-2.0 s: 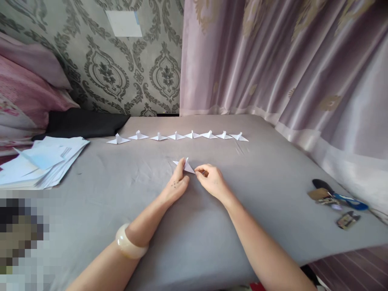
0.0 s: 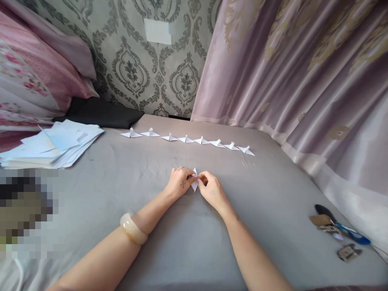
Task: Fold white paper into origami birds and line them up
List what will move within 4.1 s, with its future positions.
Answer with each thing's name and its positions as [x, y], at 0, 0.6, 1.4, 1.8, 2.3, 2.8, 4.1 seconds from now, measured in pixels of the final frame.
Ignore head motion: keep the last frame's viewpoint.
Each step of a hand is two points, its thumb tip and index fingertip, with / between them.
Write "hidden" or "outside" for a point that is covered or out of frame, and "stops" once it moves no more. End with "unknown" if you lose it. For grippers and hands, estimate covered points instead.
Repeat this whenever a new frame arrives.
right hand: [200, 180]/[198, 180] [200, 180]/[198, 180] [202, 182]/[197, 180] [196, 171]/[196, 180] [197, 175]/[196, 179] stops

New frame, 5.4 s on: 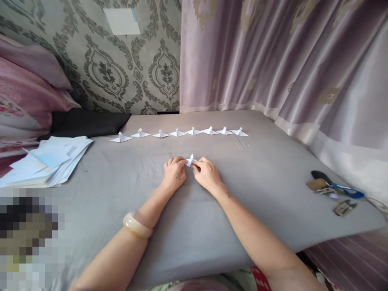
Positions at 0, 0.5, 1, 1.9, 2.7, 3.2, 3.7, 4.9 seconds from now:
white origami bird: [190, 162] [191, 163] [192, 163] [254, 137] [253, 133] stops
left hand: [182, 166]/[189, 163] [183, 164]/[188, 162] [187, 163]/[193, 159] [185, 162]/[186, 160] [186, 162]/[188, 160] [186, 162]/[188, 160] [186, 162]/[188, 160] [169, 177]/[176, 171]
right hand: [195, 166]/[192, 167] [195, 167]/[195, 167] [195, 166]/[195, 168] [253, 141]/[257, 141] [253, 134]/[258, 134] unknown

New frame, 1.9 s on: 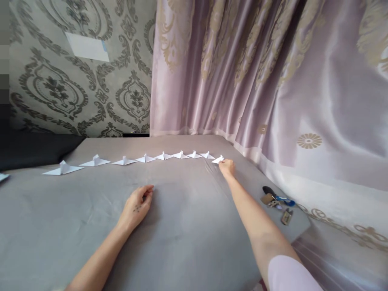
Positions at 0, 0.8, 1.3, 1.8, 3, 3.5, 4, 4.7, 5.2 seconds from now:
small folded white paper: outside outside outside outside outside outside outside outside [76, 181]
left hand: [151, 194]/[153, 189] [153, 193]/[155, 190] [152, 193]/[155, 190] [152, 193]/[155, 190] [130, 215]/[140, 205] [105, 239]/[120, 228] [105, 225]/[115, 223] outside [59, 185]/[66, 185]

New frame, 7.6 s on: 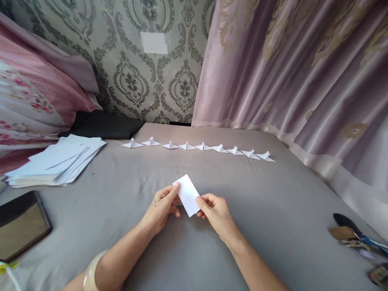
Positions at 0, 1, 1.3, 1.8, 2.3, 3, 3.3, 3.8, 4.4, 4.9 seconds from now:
small folded white paper: [189, 196] [199, 204] [201, 202] [204, 198] [206, 203] [202, 198] stops
left hand: [182, 183]/[188, 192] [197, 202]/[200, 201] [187, 200]/[196, 198] [190, 199]/[202, 199] [192, 207]/[204, 207] [196, 196]/[196, 205] [195, 198]/[193, 204] [194, 196]/[192, 204] [193, 197]/[192, 204] [193, 196]/[195, 197]
right hand: [196, 197]/[195, 204] [204, 198]/[198, 195] [208, 199]/[199, 197] [211, 200]/[201, 199] [213, 208]/[202, 207] [205, 199]/[209, 208] [204, 200]/[209, 207] [205, 197]/[210, 206] [205, 197]/[210, 206] [205, 197]/[204, 198]

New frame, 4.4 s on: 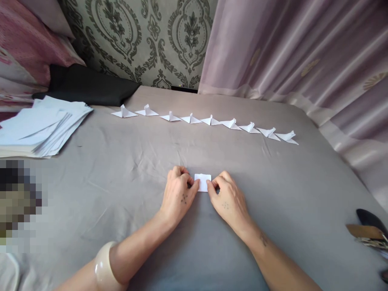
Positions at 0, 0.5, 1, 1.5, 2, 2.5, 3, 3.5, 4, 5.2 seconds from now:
small folded white paper: [202, 182] [203, 183] [202, 183] [202, 185] [204, 185] [205, 185] [209, 171] [201, 171] stops
left hand: [196, 181]/[194, 188] [195, 179]/[197, 180] [182, 196]/[200, 194] [182, 196]/[195, 198] [198, 191]/[195, 193] [200, 191]/[197, 178] [204, 167]/[200, 168] [192, 168]/[193, 173] [191, 179]/[196, 178] [194, 171]/[192, 176]
right hand: [210, 182]/[214, 192] [209, 182]/[208, 182] [216, 203]/[196, 192] [219, 204]/[202, 196] [216, 184]/[211, 180] [209, 184]/[211, 183] [214, 178]/[217, 162] [213, 176]/[203, 176] [210, 180]/[205, 179] [207, 172]/[208, 179]

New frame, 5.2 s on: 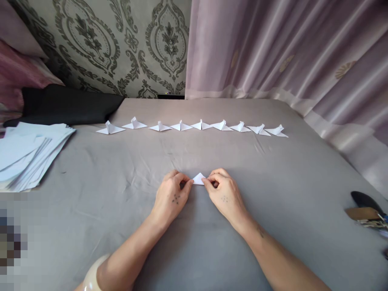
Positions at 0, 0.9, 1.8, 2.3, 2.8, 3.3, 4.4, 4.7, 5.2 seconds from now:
left hand: [191, 181]/[190, 186] [190, 181]/[191, 182] [190, 181]/[198, 177] [179, 185]/[188, 176] [195, 187]/[193, 181] [193, 186]/[198, 184] [198, 188]/[193, 175] [198, 189]/[192, 172] [200, 194]/[195, 179]
right hand: [205, 179]/[206, 186] [204, 178]/[210, 187] [209, 186]/[198, 185] [196, 198]/[190, 183] [213, 163]/[207, 166] [219, 172]/[209, 173] [209, 188]/[209, 173] [208, 188]/[207, 172] [207, 189]/[205, 182]

